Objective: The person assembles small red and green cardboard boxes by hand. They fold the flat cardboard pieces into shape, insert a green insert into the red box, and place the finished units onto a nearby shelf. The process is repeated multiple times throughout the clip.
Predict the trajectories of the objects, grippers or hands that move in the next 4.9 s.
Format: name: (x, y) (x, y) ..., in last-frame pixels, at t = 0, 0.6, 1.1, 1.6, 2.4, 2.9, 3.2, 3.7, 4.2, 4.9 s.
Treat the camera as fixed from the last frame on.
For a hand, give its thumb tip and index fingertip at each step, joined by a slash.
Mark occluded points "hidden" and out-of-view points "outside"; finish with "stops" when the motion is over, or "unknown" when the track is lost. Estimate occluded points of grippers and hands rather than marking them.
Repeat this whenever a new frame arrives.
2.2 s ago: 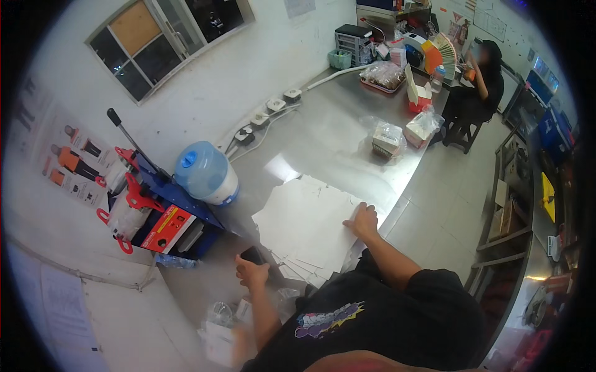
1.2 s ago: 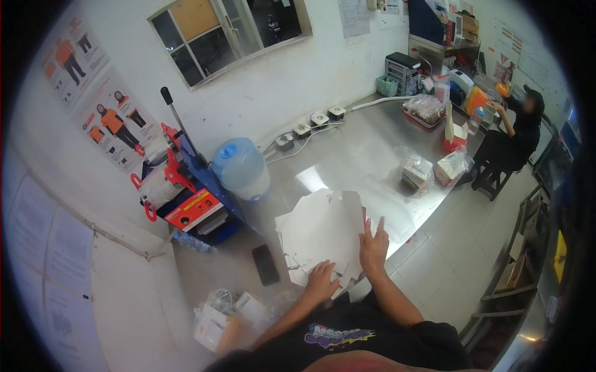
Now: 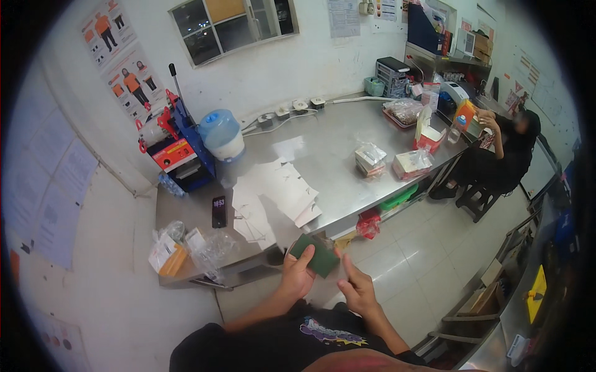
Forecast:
red and green cardboard box: (307, 244) (344, 251) (354, 266) (373, 262) (385, 259) (374, 267) (358, 221) (344, 251) stops
left hand: (310, 247)/(313, 241) (343, 244)/(352, 242) (347, 284)/(350, 271) (354, 277)/(371, 261) (336, 255)/(352, 251) (331, 239)/(332, 225) (338, 234)/(340, 228) (350, 245)/(355, 235) (344, 240)/(354, 239) (345, 244)/(355, 242)
right hand: (337, 281)/(344, 252) (358, 279)/(363, 268) (374, 259)/(373, 247) (388, 263)/(398, 250) (430, 253)/(410, 248) (409, 257)/(412, 253) (354, 274)/(353, 252) (368, 256)/(377, 234) (356, 272)/(362, 262) (356, 274)/(360, 263)

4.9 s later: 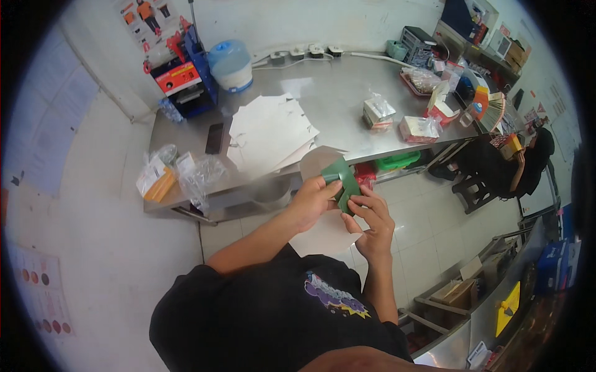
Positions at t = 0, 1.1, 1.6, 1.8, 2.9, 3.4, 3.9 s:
red and green cardboard box: (332, 191) (338, 195) (351, 190) (354, 186) (355, 214) (342, 209) (331, 234)
left hand: (339, 182)/(349, 183) (326, 218)/(339, 205) (329, 204)/(322, 184) (332, 201)/(326, 182) (323, 215)/(332, 206) (307, 181)/(319, 183) (321, 203)/(326, 206)
right hand: (345, 216)/(351, 204) (331, 224)/(340, 225) (334, 219)/(340, 209) (333, 217)/(338, 205) (396, 205)/(402, 194) (389, 214)/(371, 209) (356, 222)/(348, 221)

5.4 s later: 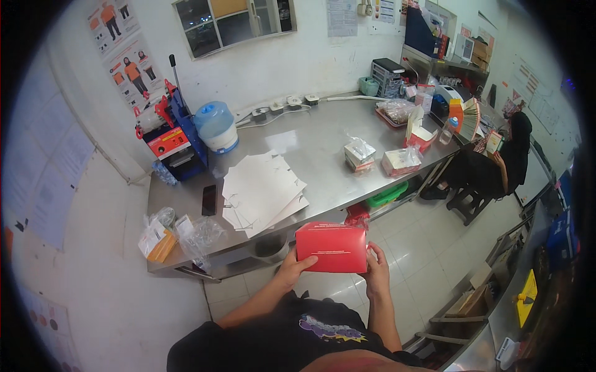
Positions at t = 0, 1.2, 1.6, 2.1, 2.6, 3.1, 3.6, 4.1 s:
red and green cardboard box: (332, 248) (347, 254) (350, 257) (337, 258) (321, 252) (318, 244) (300, 260) (339, 297)
left hand: (316, 256)/(314, 240) (327, 266)/(314, 237) (321, 248)/(317, 230) (308, 248)/(307, 234) (292, 234)/(298, 228) (309, 230)/(317, 230) (304, 224)/(306, 245) (323, 288)/(333, 280)
right hand: (368, 251)/(369, 245) (377, 253)/(373, 245) (373, 258)/(364, 253) (357, 259)/(351, 255) (338, 263)/(348, 246) (321, 262)/(345, 250) (298, 284)/(319, 278) (324, 312)/(330, 328)

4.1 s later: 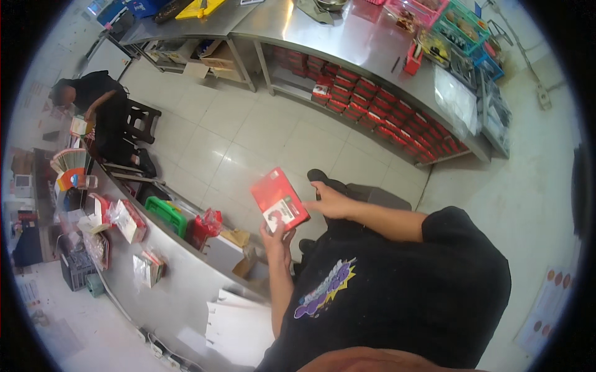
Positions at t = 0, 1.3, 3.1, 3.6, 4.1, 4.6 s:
red and green cardboard box: (279, 201) (327, 80) hidden hidden hidden hidden
red and green cardboard box: (240, 330) (240, 330) (240, 330) (240, 330) (235, 345) (199, 369)
left hand: (281, 222)/(269, 217) (303, 222)/(291, 222) (337, 246)/(335, 250) (259, 294)/(243, 310) (256, 327)/(257, 329) (235, 342)/(215, 342)
right hand: (303, 205)/(314, 183) (312, 89)/(317, 76) (304, 117)/(302, 111) (332, 175)/(338, 175) (257, 215)/(259, 209) (194, 345)/(183, 344)

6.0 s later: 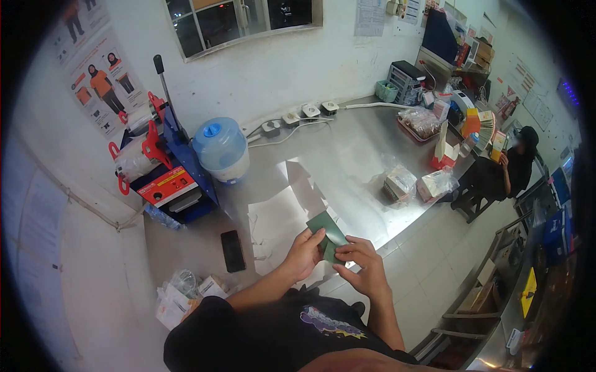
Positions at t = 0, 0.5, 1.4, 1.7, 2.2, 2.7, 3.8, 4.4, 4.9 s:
black smartphone: (233, 251) (233, 251) (231, 242) (230, 235) (249, 198) (264, 214) (260, 229) (261, 227) (268, 233)
red and green cardboard box: (321, 228) (333, 244) (350, 259) (342, 265) (341, 264) (338, 265) stops
left hand: (321, 228)/(331, 227) (336, 261)/(341, 251) (242, 253)/(223, 244) (235, 240)/(229, 236) (234, 203)/(249, 181) (265, 207)/(259, 190) (259, 212)/(258, 210) (261, 231)/(261, 219) (272, 244)/(269, 227)
right hand: (338, 264)/(342, 255) (360, 253)/(361, 240) (407, 269)/(398, 270) (401, 271)/(392, 272) (400, 266)/(391, 270) (392, 267)/(384, 268) (388, 270)/(380, 272) (384, 265)/(378, 267) (382, 264)/(376, 267)

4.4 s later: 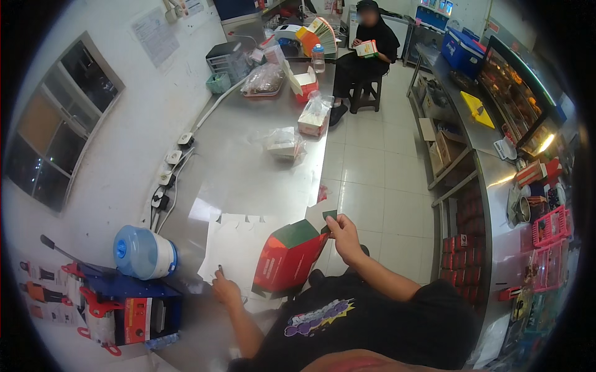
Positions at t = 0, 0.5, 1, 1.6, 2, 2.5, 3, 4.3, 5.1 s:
black smartphone: (223, 278) (232, 276) (233, 279) (201, 263) (195, 261) (197, 269) stops
red and green cardboard box: (291, 258) (291, 259) (290, 262) (294, 261) (305, 249) (280, 212) (261, 220) (269, 238) (265, 254)
left hand: (226, 280)/(217, 272) (244, 281)/(228, 272) (244, 290)/(222, 282) (211, 271)/(192, 270) (214, 258)/(204, 257) (243, 246)/(255, 233) (252, 255)/(233, 245) (256, 274)/(232, 253) (215, 273)/(207, 260)
right hand: (329, 218)/(327, 223) (327, 219)/(325, 225) (327, 223)/(325, 228) (332, 225)/(331, 230) (327, 233)/(335, 222) (278, 253)/(281, 244) (270, 259)/(271, 244) (316, 225)/(312, 215) (287, 205)/(289, 201)

